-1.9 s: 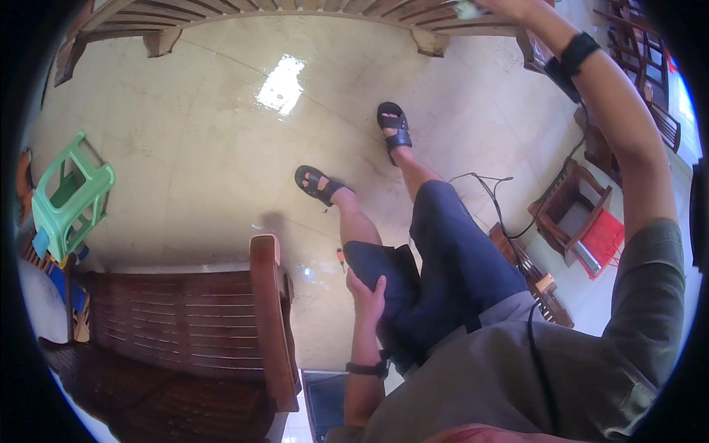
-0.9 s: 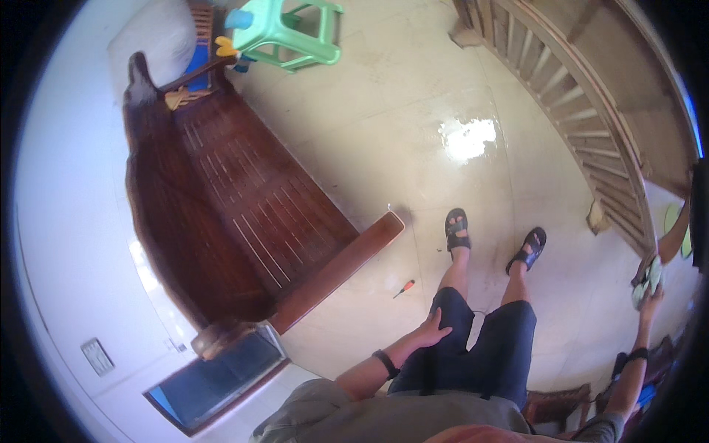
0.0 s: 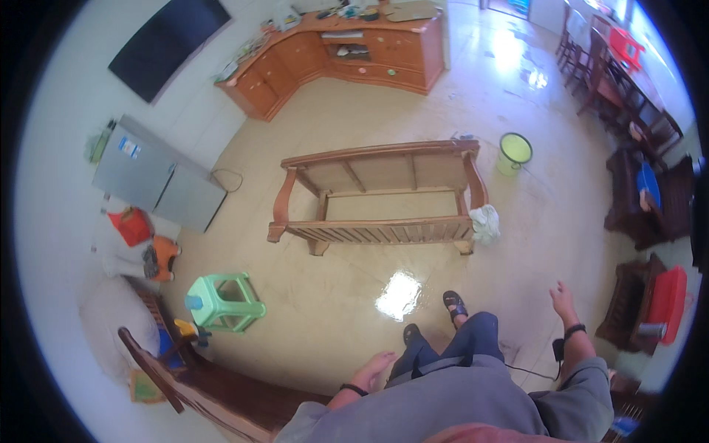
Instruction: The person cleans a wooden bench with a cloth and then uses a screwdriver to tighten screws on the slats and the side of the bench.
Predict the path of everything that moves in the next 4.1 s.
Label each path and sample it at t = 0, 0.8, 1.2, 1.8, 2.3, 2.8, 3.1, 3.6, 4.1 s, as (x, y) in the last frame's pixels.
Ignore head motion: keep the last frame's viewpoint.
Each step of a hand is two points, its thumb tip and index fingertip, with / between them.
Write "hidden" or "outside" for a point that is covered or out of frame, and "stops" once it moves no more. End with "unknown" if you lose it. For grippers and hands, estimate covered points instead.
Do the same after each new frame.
black and orange screwdriver: hidden hidden hidden hidden hidden hidden outside outside (554, 380)
left hand: (394, 357)/(394, 354) (408, 362)/(407, 354) (458, 378)/(459, 369) (503, 374)/(498, 368) (511, 407)/(506, 397) outside outside outside (444, 441)/(441, 435)
right hand: (548, 292)/(555, 282) (477, 424)/(478, 420) (465, 437)/(461, 432) outside outside outside outside outside (556, 399)/(554, 379)

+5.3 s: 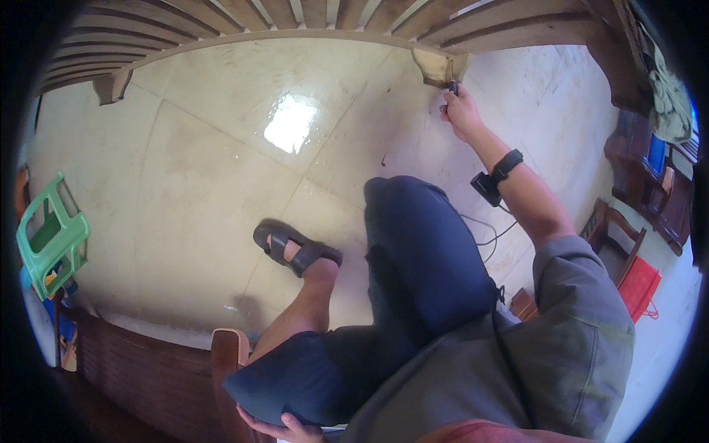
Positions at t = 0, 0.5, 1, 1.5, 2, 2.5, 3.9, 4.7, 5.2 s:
black and orange screwdriver: (453, 82) (450, 79) (457, 77) (462, 72) (433, 96) (460, 88) (469, 96) (556, 84) (545, 87)
left hand: (284, 416)/(241, 407) (280, 409)/(232, 406) (278, 409)/(232, 407) (278, 408)/(232, 404) (284, 412)/(238, 409) (286, 412)/(240, 408) (251, 408)/(227, 389) (127, 140)/(132, 140) (184, 100)/(188, 109)
right hand: (443, 94)/(444, 90) (452, 84)/(449, 82) (460, 99)/(461, 78) (469, 98)/(463, 81) (451, 104)/(441, 86) (464, 109)/(461, 94) (479, 117)/(474, 102) (550, 112)/(562, 90) (546, 118)/(555, 92)

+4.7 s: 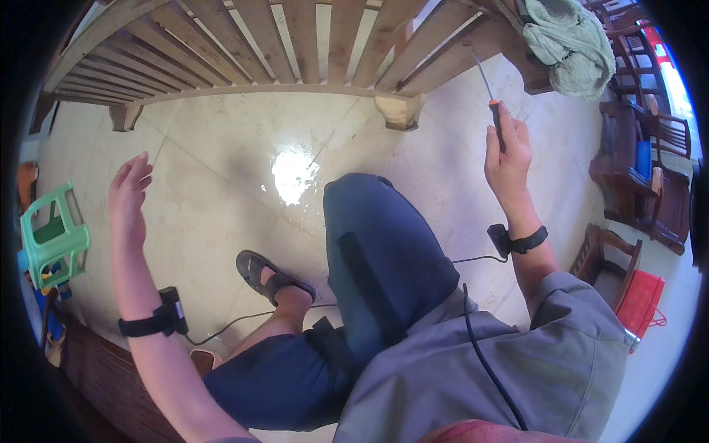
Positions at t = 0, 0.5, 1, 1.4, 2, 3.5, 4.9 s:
black and orange screwdriver: (493, 103) (483, 108) (466, 84) (448, 80) (489, 108) (320, 85) (307, 77)
left hand: (142, 155)/(145, 158) (187, 134)/(190, 143) (209, 144)/(210, 153) (220, 143)/(218, 158) (226, 137)/(228, 149) (233, 165)/(232, 180) (243, 129)/(235, 143)
right hand: (493, 131)/(499, 106) (489, 138)/(492, 110) (463, 121)/(477, 83) (437, 122)/(458, 80) (471, 128)/(496, 102) (337, 92)/(329, 74) (318, 87)/(320, 79)

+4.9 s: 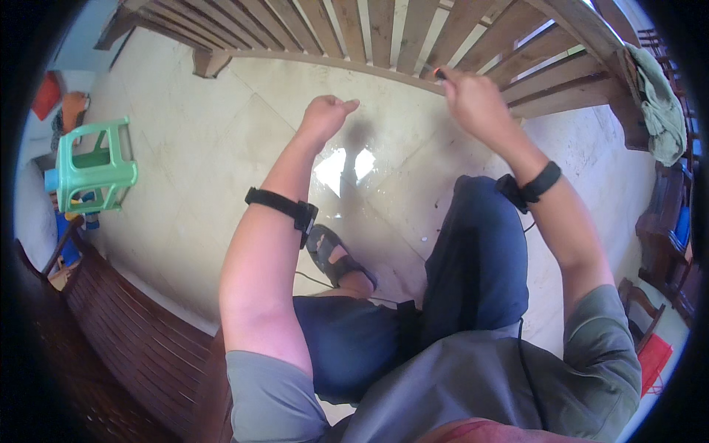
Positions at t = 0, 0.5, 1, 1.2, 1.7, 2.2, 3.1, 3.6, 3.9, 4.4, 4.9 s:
black and orange screwdriver: (438, 72) (445, 56) (439, 56) (420, 68) (430, 45) (437, 52) (449, 63) (450, 74) (432, 74) (423, 76) (420, 61)
left hand: (356, 104)/(343, 116) (346, 111)/(333, 124) (341, 114)/(330, 128) (342, 113)/(331, 127) (343, 113)/(330, 128) (357, 114)/(342, 125) (440, 66)/(442, 78) (436, 61)/(443, 61) (421, 60)/(431, 64) (412, 59)/(421, 64) (409, 44)/(419, 49)
right hand: (448, 85)/(447, 78) (459, 62)/(458, 58) (457, 66)/(459, 66) (434, 75)/(438, 75) (449, 50)/(454, 46) (418, 23)/(421, 22) (458, 74)/(459, 70) (459, 84)/(456, 83) (441, 82)/(444, 74) (433, 87)/(432, 87) (428, 72)/(433, 69)

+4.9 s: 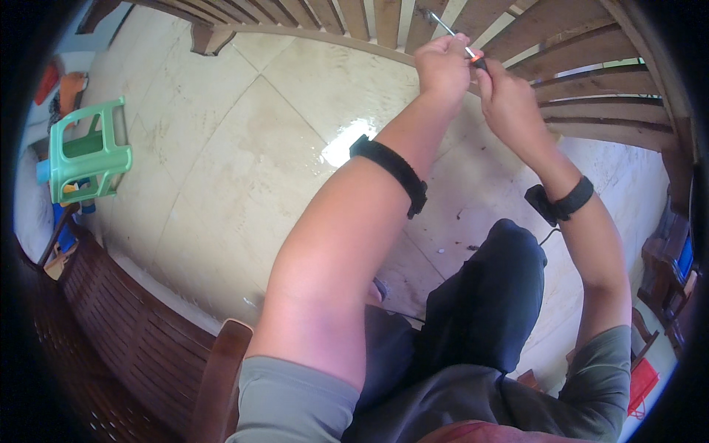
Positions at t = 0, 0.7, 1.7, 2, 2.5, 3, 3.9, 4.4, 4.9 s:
black and orange screwdriver: (472, 56) (480, 34) (559, 92) (584, 128) (586, 131) (579, 136) (546, 71) outside outside
left hand: (461, 35)/(470, 42) (483, 56)/(486, 59) (455, 42)/(447, 35) (455, 38)/(450, 36) (470, 51)/(462, 53) (463, 41)/(458, 44) (416, 46)/(398, 41) (381, 45)/(344, 34) (336, 54)/(304, 45)
right hand: (482, 72)/(485, 69) (508, 72)/(489, 38) (579, 117)/(568, 91) (596, 145)/(589, 122) (598, 150)/(592, 128) (590, 150)/(585, 126) (574, 107)/(555, 59) outside outside

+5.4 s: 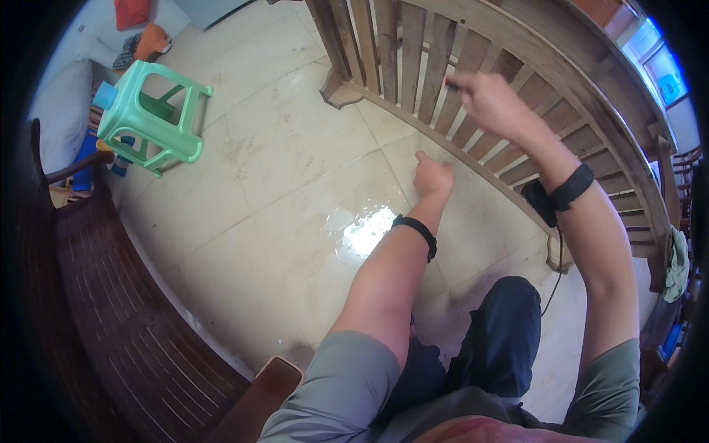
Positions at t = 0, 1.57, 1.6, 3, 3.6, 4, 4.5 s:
black and orange screwdriver: (451, 84) (612, 283) (613, 286) (584, 261) (556, 178) (388, 114) (341, 141)
left hand: (446, 164)/(422, 154) (438, 181)/(434, 185) (438, 180)/(433, 185) (295, 150)/(293, 153) (250, 219)/(250, 214) (314, 275)/(304, 266) (301, 295)/(292, 290)
right hand: (469, 81)/(457, 62) (607, 298)/(616, 284) (606, 299)/(616, 286) (592, 272)/(589, 261) (564, 183)/(556, 172) (396, 113)/(391, 116) (349, 138)/(345, 141)

